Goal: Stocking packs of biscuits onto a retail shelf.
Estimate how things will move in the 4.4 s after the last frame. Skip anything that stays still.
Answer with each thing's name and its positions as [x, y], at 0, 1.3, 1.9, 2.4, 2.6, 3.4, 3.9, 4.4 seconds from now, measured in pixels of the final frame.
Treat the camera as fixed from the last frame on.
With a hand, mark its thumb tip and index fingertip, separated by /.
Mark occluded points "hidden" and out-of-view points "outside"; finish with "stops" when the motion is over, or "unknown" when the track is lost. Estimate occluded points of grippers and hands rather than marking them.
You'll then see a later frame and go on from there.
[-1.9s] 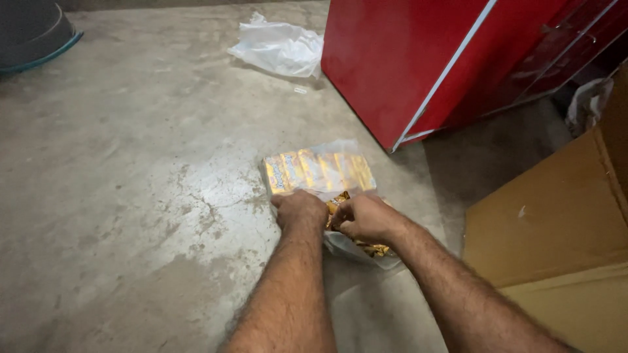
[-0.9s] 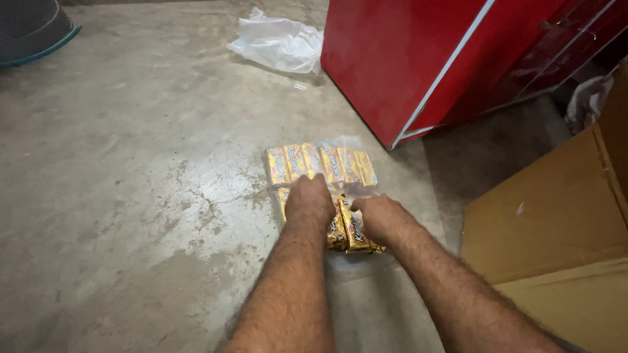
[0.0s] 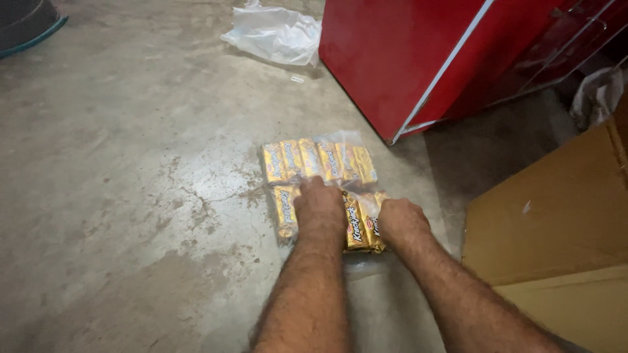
clear plastic wrapper bag: [322, 191] [310, 197] [306, 199] [312, 190] [314, 191] [307, 210] [311, 219] [321, 231]
left hand: [334, 228]/[328, 199] [343, 260]/[358, 229] [338, 205]/[337, 190] [318, 204]/[316, 186] [316, 208]/[310, 192] [321, 211]/[321, 196] [294, 209]/[281, 185] [301, 218]/[301, 199]
right hand: [391, 220]/[390, 215] [395, 227]/[388, 219] [358, 207]/[372, 188] [329, 210]/[328, 197] [324, 220]/[330, 194] [335, 200]/[337, 198] [370, 193]/[374, 190] [388, 195]/[385, 198]

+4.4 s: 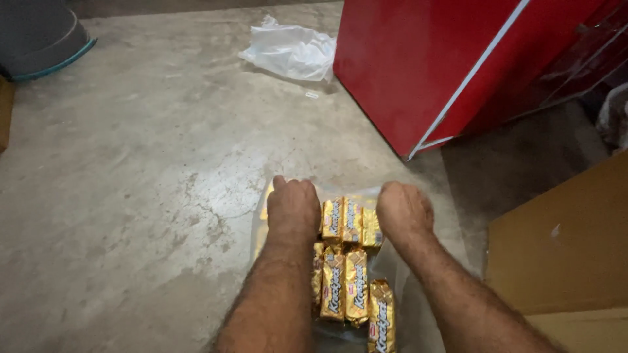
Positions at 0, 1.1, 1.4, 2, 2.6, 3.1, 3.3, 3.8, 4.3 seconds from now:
clear plastic wrapper bag: [324, 235] [322, 232] [325, 215] [330, 178] [341, 194] [343, 190] [349, 171] [345, 184] [361, 212]
left hand: [304, 223]/[303, 204] [320, 198]/[299, 164] [314, 175]/[315, 171] [316, 141]/[314, 143] [295, 135]/[260, 121] [300, 144]/[285, 137] [309, 117]/[303, 110] [302, 158]/[266, 148] [328, 157]/[325, 164]
right hand: [391, 198]/[388, 201] [363, 178]/[366, 195] [370, 164]/[374, 180] [351, 157]/[363, 166] [368, 154]/[369, 176] [355, 140]/[357, 153] [368, 110]/[367, 120] [383, 145]/[382, 166] [343, 191]/[350, 165]

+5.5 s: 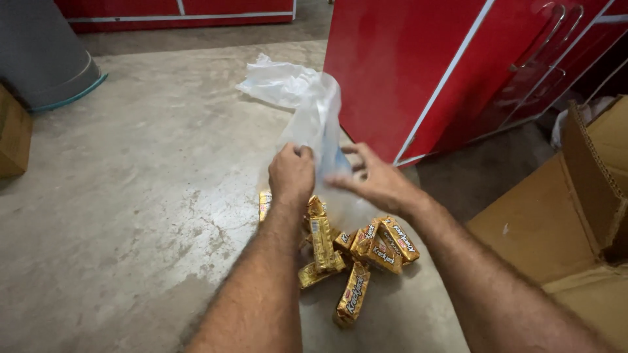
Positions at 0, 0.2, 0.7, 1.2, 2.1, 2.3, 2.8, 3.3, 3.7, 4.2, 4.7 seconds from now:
clear plastic wrapper bag: [319, 137] [334, 152] [333, 129] [349, 137] [426, 176] [418, 193] stops
stack of gold Krackjack biscuit packs: [320, 240] [320, 240] [320, 240] [320, 240] [320, 240] [320, 240] [320, 240] [320, 240] [320, 240] [321, 257] [316, 251]
left hand: [307, 148]/[304, 156] [314, 148]/[304, 154] [333, 156]/[335, 167] [335, 159]/[337, 162] [326, 173]/[326, 172] [326, 178]/[327, 175] [316, 196]/[317, 194] [316, 222]/[313, 214] [320, 245]/[315, 222] [305, 247]/[306, 221] [314, 253]/[302, 226]
right hand: [329, 181]/[345, 148] [350, 184]/[348, 168] [352, 158]/[344, 157] [376, 170]/[380, 153] [393, 194]/[405, 166] [363, 196]/[361, 182] [337, 205]/[335, 196] [331, 215]/[329, 204] [330, 222]/[326, 211] [325, 235]/[321, 216] [311, 255]/[318, 212]

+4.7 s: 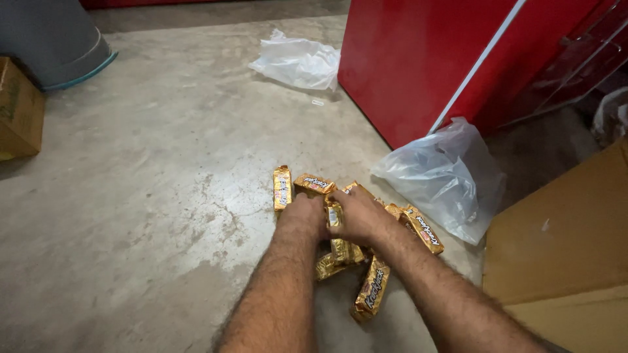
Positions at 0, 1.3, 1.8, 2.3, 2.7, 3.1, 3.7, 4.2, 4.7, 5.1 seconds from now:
stack of gold Krackjack biscuit packs: [335, 230] [319, 232] [316, 235] [313, 236] [316, 239] [316, 237] [312, 233] [311, 221] [319, 197] [319, 206]
left hand: [326, 236]/[315, 209] [311, 228]/[308, 194] [310, 254]/[304, 222] [297, 235]/[288, 206] [311, 254]/[284, 229] [315, 243]/[279, 226] [311, 237]/[285, 217] [313, 218]/[297, 206] [300, 200]/[312, 179] [300, 202]/[311, 185]
right hand: [323, 237]/[331, 196] [335, 240]/[326, 202] [334, 251]/[318, 218] [332, 234]/[330, 210] [328, 249]/[328, 221] [321, 251]/[330, 214] [312, 239]/[325, 225] [319, 226]/[321, 209] [324, 199]/[329, 189] [325, 198]/[344, 182]

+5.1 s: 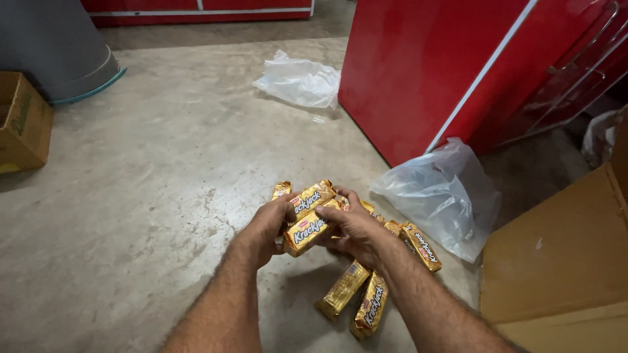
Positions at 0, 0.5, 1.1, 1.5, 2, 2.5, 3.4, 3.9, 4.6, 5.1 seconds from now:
left hand: [293, 212]/[303, 195] [295, 218]/[307, 195] [305, 207]/[299, 197] [321, 212]/[296, 194] [311, 201]/[292, 198] [297, 194]/[290, 197] [295, 202]/[297, 207] [317, 230]/[298, 202] [311, 222]/[305, 207] [299, 194]/[287, 200]
right hand: [317, 207]/[335, 191] [315, 204]/[332, 186] [320, 196]/[332, 185] [324, 191]/[336, 182] [320, 197]/[332, 193] [305, 220]/[328, 185] [326, 209]/[322, 198] [331, 206]/[330, 196] [321, 206]/[337, 201] [318, 195]/[327, 195]

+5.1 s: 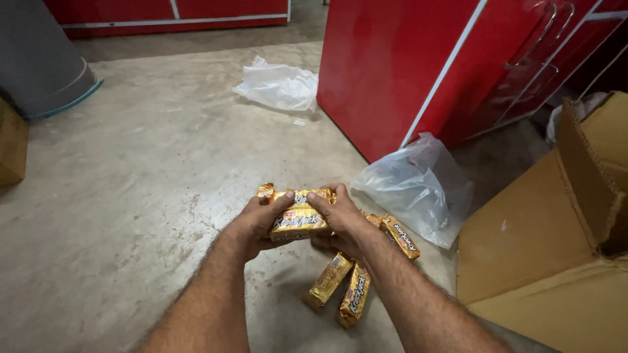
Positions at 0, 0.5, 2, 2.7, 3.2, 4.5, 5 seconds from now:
left hand: [291, 194]/[280, 201] [291, 187]/[277, 195] [288, 228]/[285, 207] [292, 194]/[285, 199] [267, 192]/[277, 195] [280, 199]/[278, 201] [292, 208]/[289, 203]
right hand: [310, 194]/[319, 195] [310, 190]/[318, 190] [312, 240]/[319, 213] [300, 210]/[301, 211] [301, 221]/[310, 206] [302, 208]/[313, 205] [292, 252]/[307, 209]

